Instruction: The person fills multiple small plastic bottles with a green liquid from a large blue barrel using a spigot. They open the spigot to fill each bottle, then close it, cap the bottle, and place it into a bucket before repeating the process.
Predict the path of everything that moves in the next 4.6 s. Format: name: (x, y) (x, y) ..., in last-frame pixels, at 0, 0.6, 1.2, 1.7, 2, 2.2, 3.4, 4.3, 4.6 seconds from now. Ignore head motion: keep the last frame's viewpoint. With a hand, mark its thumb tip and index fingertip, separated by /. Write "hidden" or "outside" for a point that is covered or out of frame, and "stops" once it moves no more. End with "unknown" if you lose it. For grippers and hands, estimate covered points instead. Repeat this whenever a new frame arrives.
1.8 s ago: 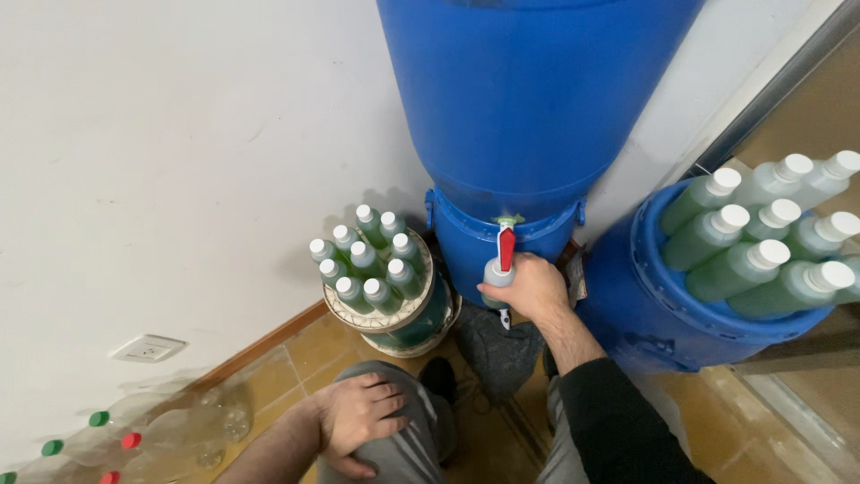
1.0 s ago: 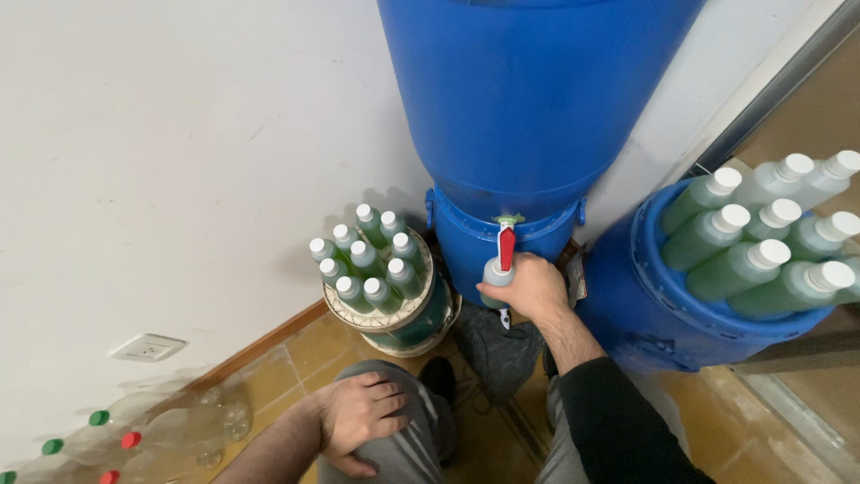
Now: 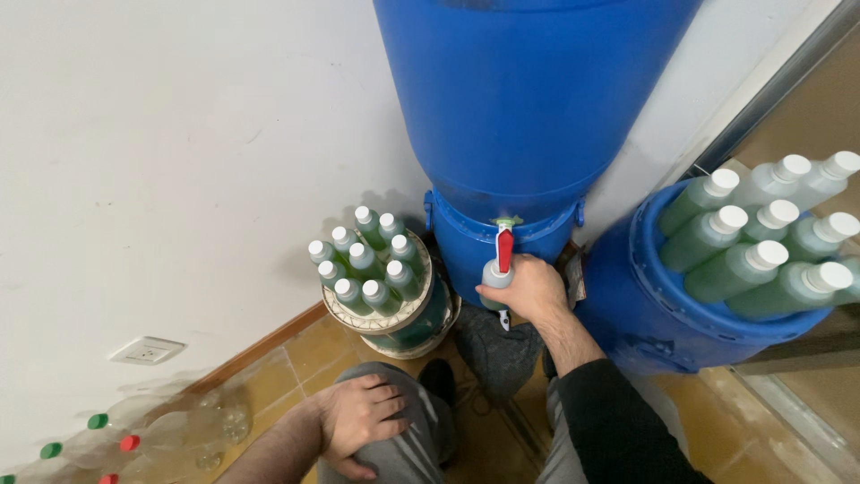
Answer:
left hand: (376, 476)/(409, 423) (378, 477)/(406, 424) (374, 475)/(408, 424) (374, 475)/(408, 423) (375, 476)/(408, 423) (377, 476)/(408, 423) (519, 266)/(497, 249) (510, 261)/(498, 250) (506, 265)/(496, 249)

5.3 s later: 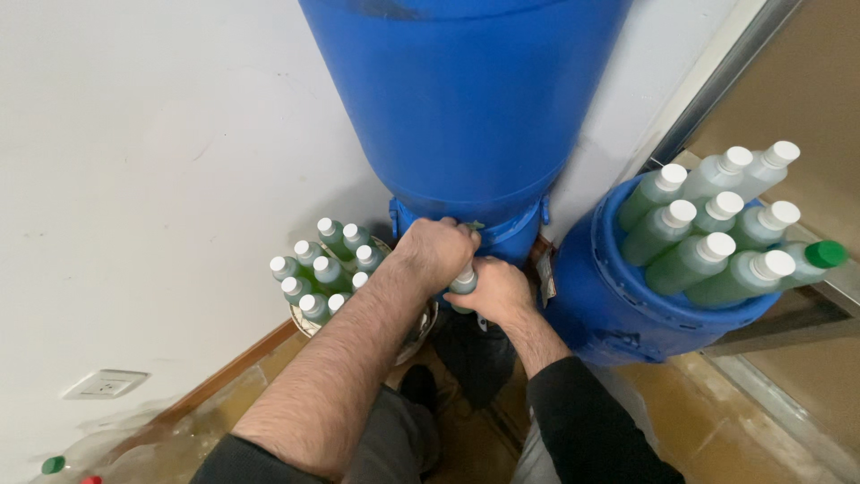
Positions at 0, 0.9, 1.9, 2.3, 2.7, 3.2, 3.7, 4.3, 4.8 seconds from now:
small translucent plastic bottle: (462, 288) (463, 312) (458, 334) (457, 334) (456, 333) (454, 330) (459, 335) (458, 348) (451, 347)
white screw cap: hidden hidden (486, 295) (469, 319) (465, 316) (460, 311) (478, 319) (471, 338) (462, 336)
left hand: (458, 251)/(460, 249) (458, 348)/(441, 297) (474, 350)/(458, 315) (474, 349)/(458, 314) (474, 347)/(457, 312) (473, 345)/(454, 307) (476, 354)/(463, 314) (468, 370)/(466, 328) (473, 354)/(459, 332)
right hand: (444, 299)/(467, 276) (451, 333)/(466, 304) (488, 296)/(464, 293) (465, 332)/(454, 313) (465, 341)/(457, 303) (470, 333)/(478, 298) (466, 327)/(488, 316) (445, 348)/(481, 331) (445, 332)/(475, 337)

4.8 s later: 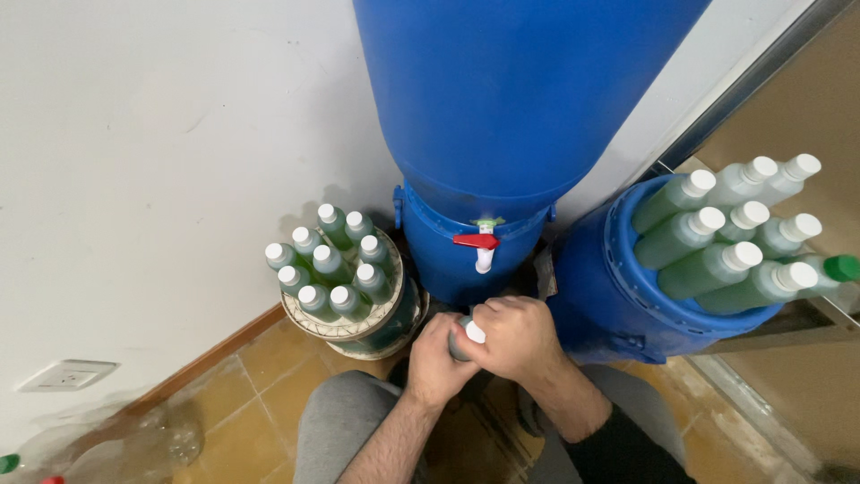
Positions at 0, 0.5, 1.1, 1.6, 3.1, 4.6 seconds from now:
small translucent plastic bottle: (460, 342) (482, 338) outside (844, 224) hidden (822, 235)
small translucent plastic bottle: (735, 184) (735, 184) (735, 184) (735, 184) (768, 115) (482, 336)
white screw cap: (476, 331) (496, 325) outside outside hidden (850, 222)
white screw cap: (763, 167) (763, 167) (763, 167) (763, 167) (797, 115) (503, 314)
left hand: (482, 348)/(468, 326) (512, 376)/(482, 315) (507, 366)/(497, 330) (506, 359)/(498, 346) (507, 363)/(495, 351) (494, 360)/(483, 315)
right hand: (458, 327)/(489, 332) (480, 335)/(495, 324) outside (858, 194)/outside (785, 125)/(810, 121) (503, 349)/(484, 283)

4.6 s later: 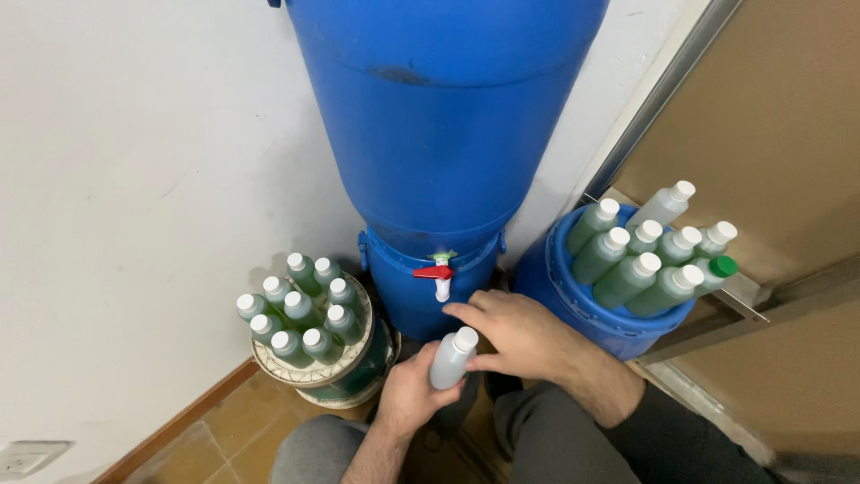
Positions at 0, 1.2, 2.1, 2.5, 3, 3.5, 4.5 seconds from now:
small translucent plastic bottle: (449, 363) (439, 358) (438, 313) (440, 317) (436, 316) (431, 320) (428, 317)
left hand: (462, 385)/(449, 344) (459, 378)/(437, 342) (435, 287)/(421, 274) (439, 281)/(427, 286) (430, 336)/(397, 346) outside/(362, 474) outside/(339, 474)
right hand: (467, 370)/(445, 311) (446, 374)/(442, 324) (425, 331)/(439, 304) (426, 328)/(439, 307) (423, 332)/(438, 304) (418, 331)/(434, 310) (415, 330)/(436, 306)

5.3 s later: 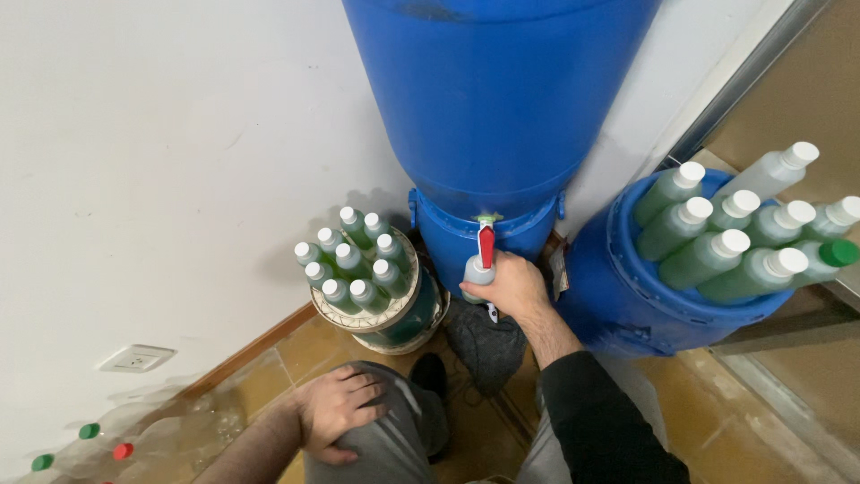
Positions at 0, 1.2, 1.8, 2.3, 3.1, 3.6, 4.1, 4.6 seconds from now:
left hand: (354, 458)/(387, 409) (373, 454)/(407, 405) (352, 459)/(384, 410) stops

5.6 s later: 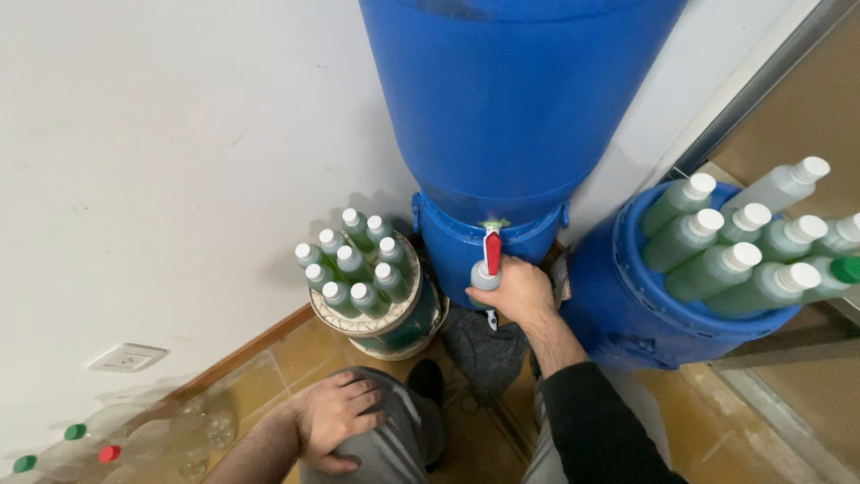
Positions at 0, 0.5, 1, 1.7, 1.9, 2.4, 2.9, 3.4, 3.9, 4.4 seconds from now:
small translucent plastic bottle: (484, 284) (481, 281) (484, 298) (487, 288) (485, 284) (483, 283) (479, 307) (474, 323) stops
left hand: (354, 467)/(385, 417) (478, 300)/(462, 266) (492, 273)/(483, 260) (483, 253)/(481, 246) (485, 245)/(484, 247) (485, 245)/(488, 246) (474, 352)/(458, 298) (488, 340)/(469, 303) stops
right hand: (468, 294)/(494, 273) (470, 292)/(491, 270) (464, 292)/(491, 276) (467, 291)/(494, 274) (467, 295)/(491, 273) (469, 295)/(492, 271) (468, 329)/(486, 301) (468, 355)/(476, 287) (469, 327)/(472, 286) (474, 314)/(462, 285)

